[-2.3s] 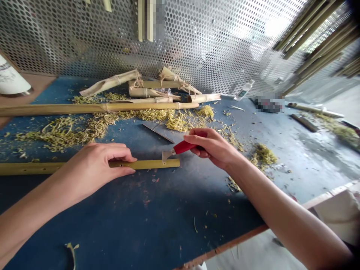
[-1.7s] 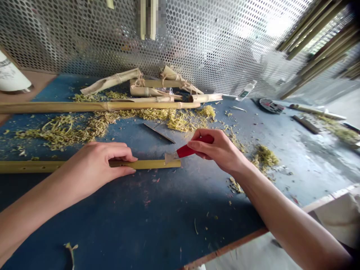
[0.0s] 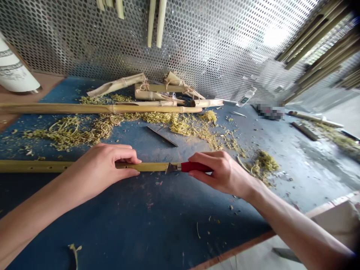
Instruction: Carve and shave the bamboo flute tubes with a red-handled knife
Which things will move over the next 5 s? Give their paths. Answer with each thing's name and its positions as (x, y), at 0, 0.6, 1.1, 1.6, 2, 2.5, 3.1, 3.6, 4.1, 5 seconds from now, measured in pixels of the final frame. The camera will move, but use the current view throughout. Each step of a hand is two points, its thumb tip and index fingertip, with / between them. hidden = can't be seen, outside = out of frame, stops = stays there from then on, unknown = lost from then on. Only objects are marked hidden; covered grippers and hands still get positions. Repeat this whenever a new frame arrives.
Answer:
red-handled carving knife: (190, 167) (190, 164) (184, 162) (188, 163) (176, 164) (178, 163) (177, 161) (165, 160) (168, 162) (190, 133)
bamboo flute tube with drilled holes: (123, 166) (122, 166) (122, 165) (124, 166) (123, 165) (120, 167) (117, 163) (113, 168) (114, 170) (109, 168)
left hand: (140, 169)/(132, 171) (140, 169)/(132, 171) (139, 169)/(131, 171) (138, 170)/(133, 171) (139, 170)/(134, 170) (133, 171)/(134, 168) (111, 163)/(112, 164) (113, 175)/(111, 170) (113, 177)/(111, 171) (110, 171)/(109, 168)
right hand: (192, 174)/(190, 169) (190, 169)/(190, 165) (187, 168)/(189, 165) (184, 168)/(184, 164) (180, 171)/(182, 167) (175, 168)/(178, 165) (176, 167)/(179, 163) (164, 166)/(170, 164) (157, 167)/(166, 165) (187, 136)/(191, 142)

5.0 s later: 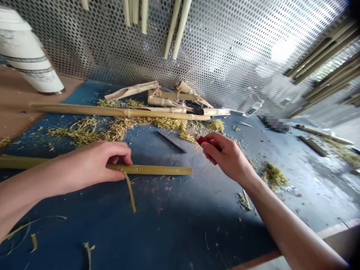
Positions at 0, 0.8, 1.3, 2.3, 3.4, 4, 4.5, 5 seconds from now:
red-handled carving knife: (201, 140) (202, 172) (198, 174) (202, 175) (200, 171) (200, 169) stops
bamboo flute tube with drilled holes: (121, 168) (126, 169) (129, 169) stops
right hand: (199, 143)/(201, 149) (205, 175)/(204, 179) (199, 178)/(203, 186) (207, 178)/(197, 178) (204, 175)/(198, 175) (202, 171)/(199, 173) (201, 170)/(197, 170) (204, 172)/(198, 171)

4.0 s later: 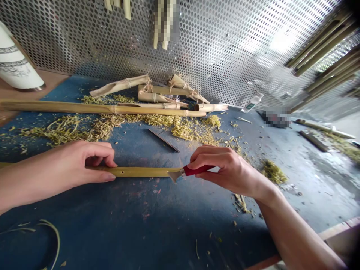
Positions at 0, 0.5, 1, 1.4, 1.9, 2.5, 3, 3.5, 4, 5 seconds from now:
right hand: (192, 173)/(189, 175) (193, 172)/(188, 171) (195, 174)/(189, 173) (192, 172)/(190, 171) (191, 174)/(191, 169) (195, 172)/(192, 170) (197, 179)/(190, 180) (194, 177)/(194, 178) (193, 176)/(193, 178) (194, 181)/(195, 181)

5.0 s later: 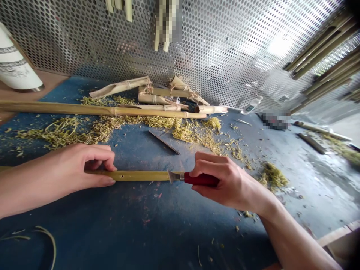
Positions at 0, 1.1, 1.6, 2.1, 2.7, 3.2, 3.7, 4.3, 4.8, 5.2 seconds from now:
red-handled carving knife: (193, 178) (194, 178) (192, 175) (195, 172) (173, 179) (154, 181) (197, 166) (198, 166) (195, 177) (185, 181)
right hand: (196, 185)/(197, 184) (193, 184)/(198, 185) (192, 183)/(198, 183) (192, 178)/(199, 178) (174, 184)/(180, 187) (154, 190)/(158, 193) (193, 172)/(189, 165) (195, 172)/(192, 164) (194, 181)/(188, 183) (189, 186)/(187, 194)

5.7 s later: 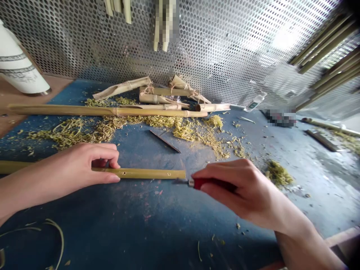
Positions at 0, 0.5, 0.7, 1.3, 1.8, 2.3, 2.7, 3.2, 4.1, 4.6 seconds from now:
red-handled carving knife: (200, 184) (192, 178) (180, 193) (202, 176) (204, 167) (203, 166) (201, 168) (201, 169) (206, 168) (205, 170)
bamboo flute tube with drilled holes: (118, 173) (118, 173) (118, 175) (118, 174) (121, 168) (127, 163) (129, 158) (128, 161) (121, 168) (121, 170)
left hand: (118, 172)/(104, 174) (119, 174)/(105, 174) (117, 176)/(105, 174) (119, 174)/(104, 174) (120, 167)/(114, 169) (122, 160)/(119, 163) (123, 152)/(121, 156) (124, 158)/(119, 162) (126, 168)/(116, 171) (124, 168)/(115, 171)
right hand: (199, 188)/(193, 191) (189, 179)/(186, 183) (189, 205)/(182, 201) (199, 177)/(196, 180) (200, 167)/(198, 172) (199, 166)/(198, 171) (198, 168)/(196, 173) (196, 169)/(196, 174) (201, 170)/(202, 175) (202, 172)/(201, 176)

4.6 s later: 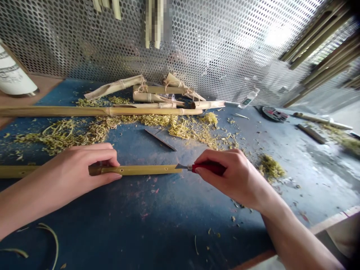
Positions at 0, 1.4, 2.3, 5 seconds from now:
red-handled carving knife: (200, 167) (190, 171) (209, 167) (216, 151)
bamboo flute tube with drilled holes: (116, 170) (120, 173) (126, 172) hidden
left hand: (119, 168)/(110, 172) (129, 171)/(122, 175) (130, 169)/(121, 176) unknown
right hand: (197, 169)/(197, 174) (186, 172)/(186, 175) (207, 169)/(207, 173) (211, 135)/(206, 157)

